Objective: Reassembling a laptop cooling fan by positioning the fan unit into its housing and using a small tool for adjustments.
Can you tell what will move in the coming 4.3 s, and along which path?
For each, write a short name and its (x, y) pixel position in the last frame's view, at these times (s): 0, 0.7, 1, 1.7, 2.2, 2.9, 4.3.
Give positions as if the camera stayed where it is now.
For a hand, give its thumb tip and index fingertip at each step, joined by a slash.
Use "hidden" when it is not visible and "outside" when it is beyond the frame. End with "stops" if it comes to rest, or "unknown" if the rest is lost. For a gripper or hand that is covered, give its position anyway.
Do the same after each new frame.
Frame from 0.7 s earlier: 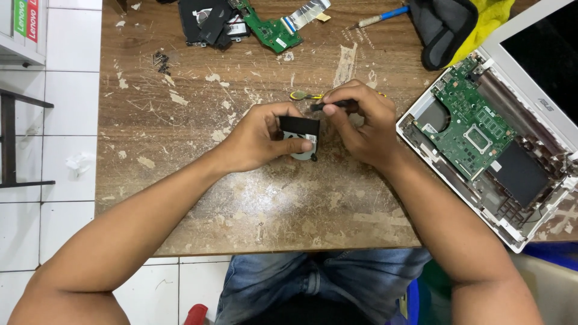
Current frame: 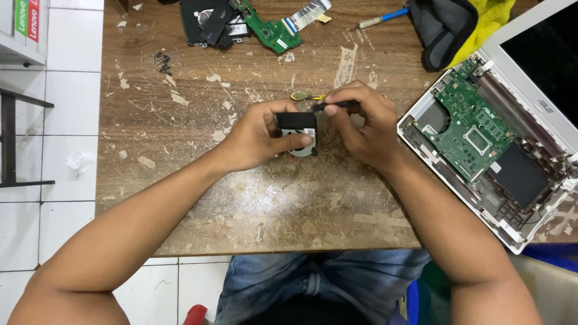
black and silver laptop cooling fan: (298, 133) (297, 129) (295, 123) (297, 131) (291, 117) (292, 119) (295, 122)
left hand: (309, 139)/(304, 129) (310, 137)/(302, 127) (309, 129)/(301, 121) (311, 142)/(306, 133) (306, 122)/(302, 124) (304, 126)/(302, 124) (307, 131)/(306, 125)

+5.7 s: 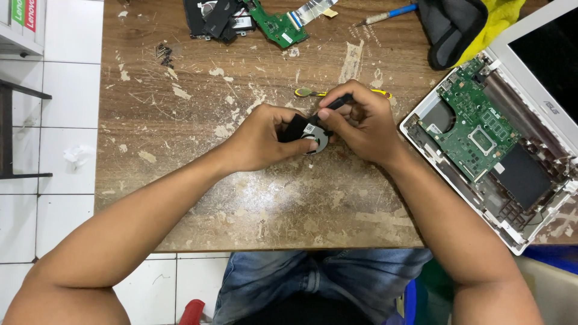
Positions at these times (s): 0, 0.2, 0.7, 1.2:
black and silver laptop cooling fan: (306, 134) (307, 135) (299, 121) (292, 108)
small black brush tool: (331, 107) (333, 106) (343, 104) (348, 102)
left hand: (316, 147)/(310, 145) (317, 147)/(307, 148) (313, 124)/(301, 137) (306, 109)/(297, 123)
right hand: (324, 110)/(326, 101) (329, 107)/(330, 99) (332, 107)/(335, 103) (336, 103)/(340, 102)

